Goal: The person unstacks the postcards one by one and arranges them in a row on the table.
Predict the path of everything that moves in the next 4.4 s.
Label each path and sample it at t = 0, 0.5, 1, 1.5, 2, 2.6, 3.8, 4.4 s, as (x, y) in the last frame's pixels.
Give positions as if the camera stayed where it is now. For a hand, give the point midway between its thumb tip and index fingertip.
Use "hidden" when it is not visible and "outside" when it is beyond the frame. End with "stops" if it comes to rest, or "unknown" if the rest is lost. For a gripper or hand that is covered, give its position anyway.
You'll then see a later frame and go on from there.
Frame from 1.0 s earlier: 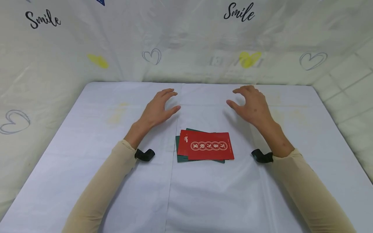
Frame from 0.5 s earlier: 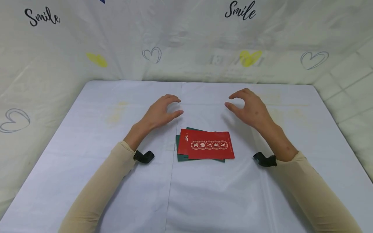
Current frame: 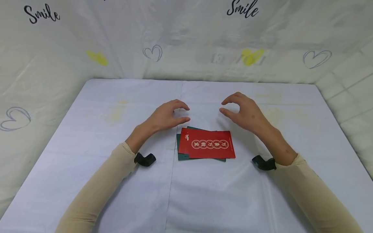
left hand: (193, 115) (194, 120) (195, 123) (197, 130) (197, 136) (198, 141) (202, 146) (200, 140)
right hand: (228, 108) (224, 115) (223, 119) (222, 125) (221, 131) (218, 140) (217, 148) (215, 142)

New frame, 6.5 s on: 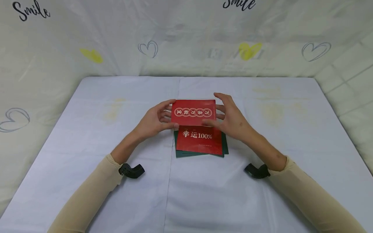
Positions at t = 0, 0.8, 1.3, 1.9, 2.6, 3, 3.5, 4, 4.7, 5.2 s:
red postcard with white circle pattern: (194, 113) (188, 108) (184, 107) (179, 105) (172, 102) (167, 99) (159, 99) (156, 99) (149, 99) (142, 100)
left hand: (182, 112) (176, 107) (171, 106) (166, 105) (160, 103) (156, 101) (151, 98) (148, 97) (142, 98) (135, 99)
right hand: (213, 108) (211, 105) (206, 107) (200, 106) (194, 104) (190, 101) (182, 102) (178, 102) (171, 103) (164, 108)

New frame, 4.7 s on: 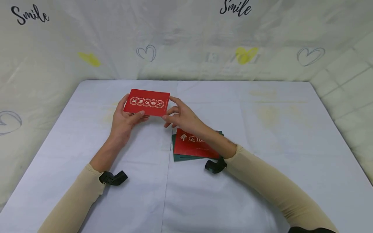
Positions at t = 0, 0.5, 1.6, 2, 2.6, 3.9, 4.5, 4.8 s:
red postcard with white circle pattern: (147, 102) (140, 103) (123, 105) (116, 105) (110, 105) (94, 107) (93, 109) (91, 110)
left hand: (140, 101) (133, 102) (117, 106) (109, 107) (103, 106) (87, 108) (85, 110) (81, 112)
right hand: (169, 106) (162, 111) (145, 116) (137, 118) (130, 118) (114, 120) (110, 121) (108, 122)

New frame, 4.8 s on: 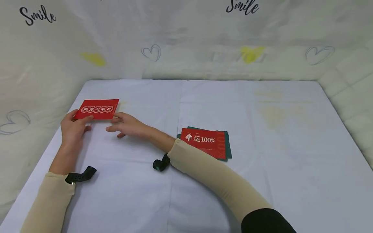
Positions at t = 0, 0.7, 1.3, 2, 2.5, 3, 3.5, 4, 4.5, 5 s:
left hand: (87, 111) (79, 115) (82, 117) stops
right hand: (113, 122) (106, 124) (107, 125) (105, 125) (105, 128) (105, 131) (108, 125) (125, 116) (151, 112) (174, 111)

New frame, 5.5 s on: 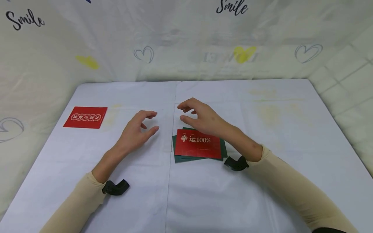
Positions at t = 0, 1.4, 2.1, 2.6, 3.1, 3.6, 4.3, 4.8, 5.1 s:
red postcard with 幸运100% text: (198, 144) (198, 144) (198, 144) (198, 143) (198, 142) (196, 139) (192, 129) (188, 122) (186, 119)
left hand: (162, 121) (185, 133) (191, 141) (192, 145) (193, 145) (192, 141) (187, 132) (183, 126) (182, 123)
right hand: (184, 113) (204, 134) (207, 146) (207, 150) (208, 149) (207, 144) (212, 121) (211, 117) (209, 117)

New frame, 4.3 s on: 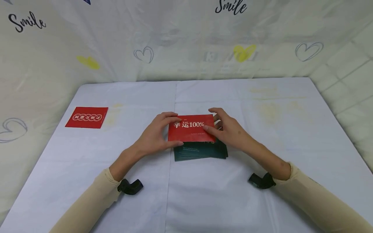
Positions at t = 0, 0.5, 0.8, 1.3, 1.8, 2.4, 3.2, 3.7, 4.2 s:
red postcard with 幸运100% text: (192, 128) (187, 121) (186, 119) (181, 113) (176, 110) (167, 107) (156, 107) (150, 105) (144, 105)
left hand: (186, 132) (183, 125) (182, 123) (172, 115) (166, 114) (156, 110) (145, 111) (140, 110) (134, 109)
right hand: (211, 121) (210, 117) (209, 117) (205, 112) (200, 110) (191, 108) (178, 107) (173, 106) (168, 107)

